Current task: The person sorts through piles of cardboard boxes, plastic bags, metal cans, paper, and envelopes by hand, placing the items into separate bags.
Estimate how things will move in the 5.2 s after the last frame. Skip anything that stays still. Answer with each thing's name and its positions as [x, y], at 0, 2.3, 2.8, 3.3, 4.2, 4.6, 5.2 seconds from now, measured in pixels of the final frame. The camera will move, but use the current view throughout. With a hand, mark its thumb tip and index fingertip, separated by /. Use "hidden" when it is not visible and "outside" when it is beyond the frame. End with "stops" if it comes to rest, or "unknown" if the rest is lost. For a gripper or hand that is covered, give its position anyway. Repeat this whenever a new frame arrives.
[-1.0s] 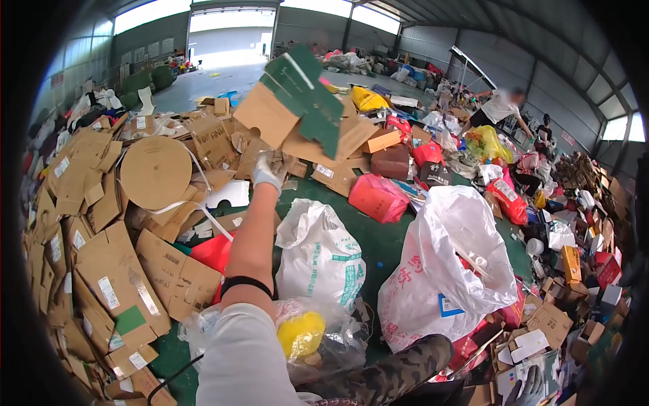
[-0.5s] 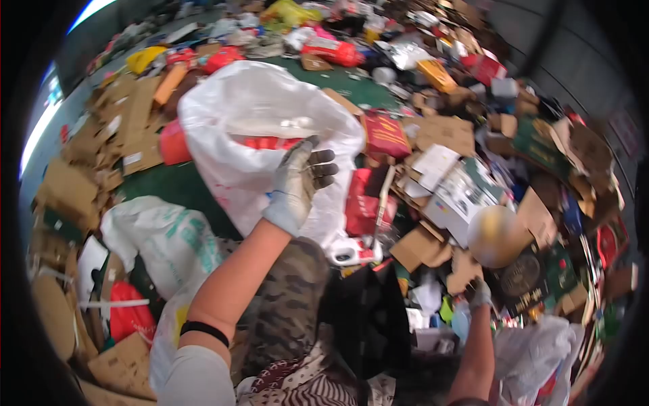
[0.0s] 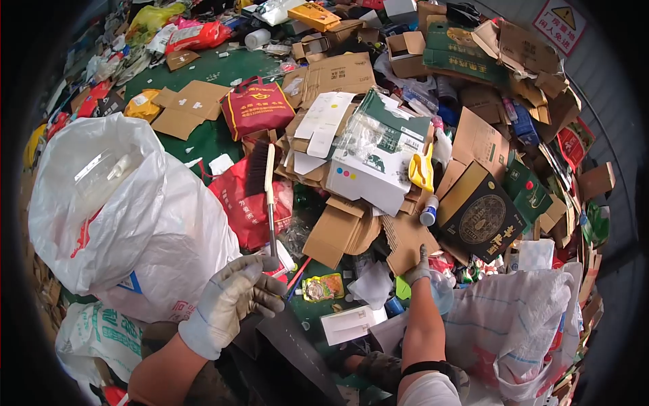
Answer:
bundle of flattened cardboard with a green and white box: [365, 147] [365, 147] [365, 147] [357, 144] [341, 187] [348, 186] [348, 185]
right hand: [420, 246]/[410, 246] [380, 354]/[376, 341] [396, 254]/[395, 254] [397, 179]/[395, 186] [362, 343]/[339, 346] [339, 334]/[295, 336] [350, 358]/[313, 358]

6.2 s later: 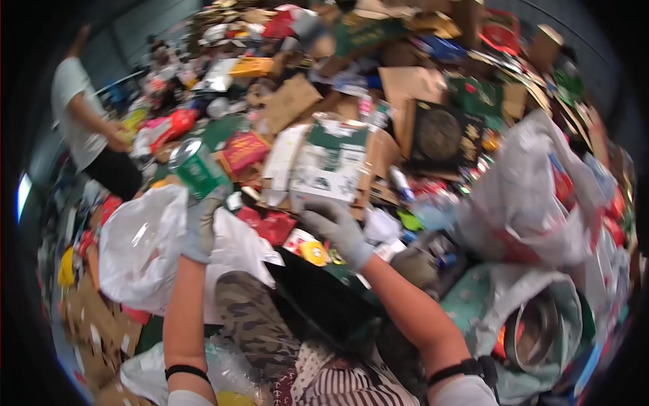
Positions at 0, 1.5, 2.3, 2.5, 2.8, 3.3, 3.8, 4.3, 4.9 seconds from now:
black paper shopping bag: [324, 299] [324, 299] [324, 299] [324, 299] [324, 299] [324, 299] [313, 300] [321, 251] [297, 298]
green drink can: [199, 170] [438, 399] hidden hidden hidden hidden hidden hidden hidden
left hand: [219, 192]/[214, 176] [315, 233]/[313, 218] outside/[237, 400] outside [190, 398]/outside [294, 221]/[291, 208] [299, 266]/[309, 258] [293, 218]/[291, 202] [322, 353]/[323, 337]
right hand: [307, 217]/[307, 204] [428, 405]/outside [406, 341]/[412, 329] [415, 356]/[418, 345] [421, 341]/[421, 329] [386, 215]/[387, 211] [410, 334]/[411, 329] [372, 367]/[362, 366] [360, 370]/[358, 365]

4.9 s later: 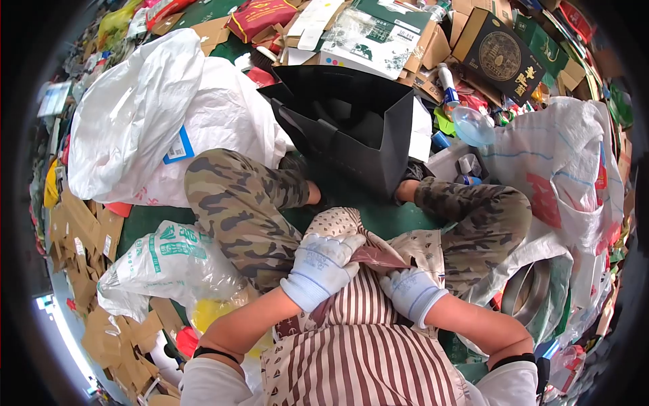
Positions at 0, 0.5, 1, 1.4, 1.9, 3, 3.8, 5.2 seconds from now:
folding knife with a cream handle: hidden hidden hidden [393, 268] [404, 233] [377, 220] [378, 204] [402, 171]
left hand: [356, 264]/[360, 239] [371, 249]/[378, 236] [366, 248]/[370, 232] [373, 251]/[381, 239] [391, 250]/[392, 238] [367, 210]/[380, 209] [367, 179]/[373, 180] [414, 152]/[425, 170]
right hand: [391, 289]/[387, 280] [351, 254]/[347, 246] [351, 269]/[343, 256] [409, 270]/[410, 261] [418, 241]/[414, 232] [410, 222]/[408, 202] [394, 225]/[387, 219] [440, 131]/[427, 114]

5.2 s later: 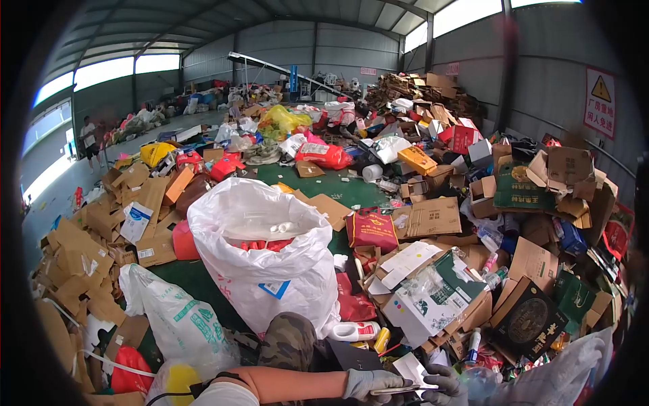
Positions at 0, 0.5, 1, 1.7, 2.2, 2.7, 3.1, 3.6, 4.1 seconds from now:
bundle of flattened cardboard with a green and white box: [428, 292] [428, 292] [440, 286] [440, 286] [440, 286] [440, 286] [432, 295] [436, 285] [434, 276]
black paper shopping bag: [355, 363] [355, 363] [355, 363] [391, 351] [416, 354] [536, 331] [539, 356] stops
folding knife with a cream handle: [398, 390] [432, 353] [486, 340] [478, 326] [533, 320] [544, 370] [520, 340] [511, 327] [514, 331]
left hand: [409, 383]/[410, 393] [440, 348]/[447, 358] [446, 332]/[446, 330] [387, 375]/[408, 379] [439, 330]/[437, 328] [542, 280]/[542, 287] [422, 333]/[409, 341] [428, 312]/[427, 314] [441, 308]/[440, 312]
right hand: [428, 377]/[427, 367] [477, 347]/[468, 342] [508, 322]/[495, 320] [494, 304]/[485, 306] [533, 316]/[524, 316] [553, 368]/[550, 354] [515, 338]/[515, 333] [513, 321]/[505, 320] [522, 319]/[511, 320]

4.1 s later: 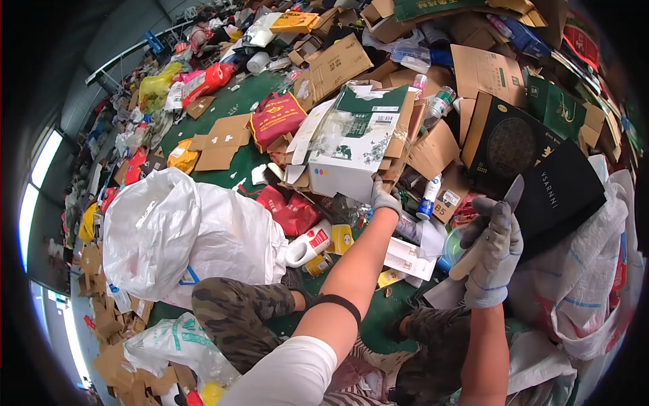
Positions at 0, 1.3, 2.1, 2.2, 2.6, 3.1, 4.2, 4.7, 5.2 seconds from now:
bundle of flattened cardboard with a green and white box: [353, 137] [297, 279] [309, 233] [308, 230] [310, 227] [308, 244] [298, 261] [341, 272] [374, 259]
folding knife with a cream handle: [489, 231] [321, 343] [280, 248] [280, 246] hidden hidden hidden [407, 334] [364, 314]
left hand: [377, 177]/[380, 181] [197, 271]/[203, 275] [253, 220]/[247, 214] [258, 223]/[249, 215] [272, 220]/[255, 216] [275, 242]/[248, 232] [299, 309]/[260, 264] [309, 333]/[285, 282] [327, 347]/[345, 324]
right hand: [500, 205]/[476, 205] [323, 345]/[323, 335] [278, 262]/[288, 258] [281, 261]/[289, 256] [290, 255]/[295, 247] [385, 284]/[388, 269] [399, 312]/[413, 305] [407, 344]/[409, 332] [434, 263]/[435, 257]

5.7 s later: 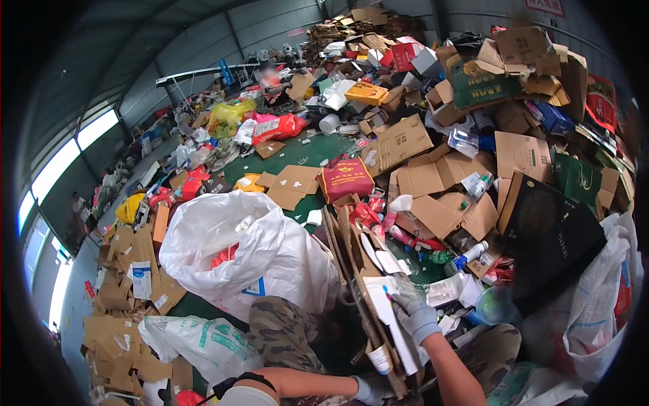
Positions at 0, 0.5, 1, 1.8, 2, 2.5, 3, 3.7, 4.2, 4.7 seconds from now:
bundle of flattened cardboard with a green and white box: [373, 294] [362, 299] [368, 294] [370, 295] [365, 293] [368, 292] [385, 302] [353, 298] [365, 263] [386, 231]
folding knife with a cream handle: [393, 299] [373, 314] [389, 310] [370, 280] [366, 284] [388, 306] [450, 308] hidden hidden hidden
left hand: [384, 401]/[399, 389] [374, 379]/[377, 370] [356, 265]/[363, 251] [357, 286]/[366, 253] [354, 288]/[364, 254] [354, 294]/[363, 273] [351, 289]/[356, 275] [313, 249]/[330, 253] [342, 256]/[355, 252] [357, 222]/[364, 211]
right hand: [398, 306]/[397, 298] [360, 328]/[379, 301] [376, 320]/[394, 303] [368, 285]/[375, 286] [367, 293]/[373, 295] [383, 311]/[395, 307] [437, 312]/[447, 300] [398, 298]/[397, 302] [397, 256]/[395, 253] [423, 230]/[425, 217]

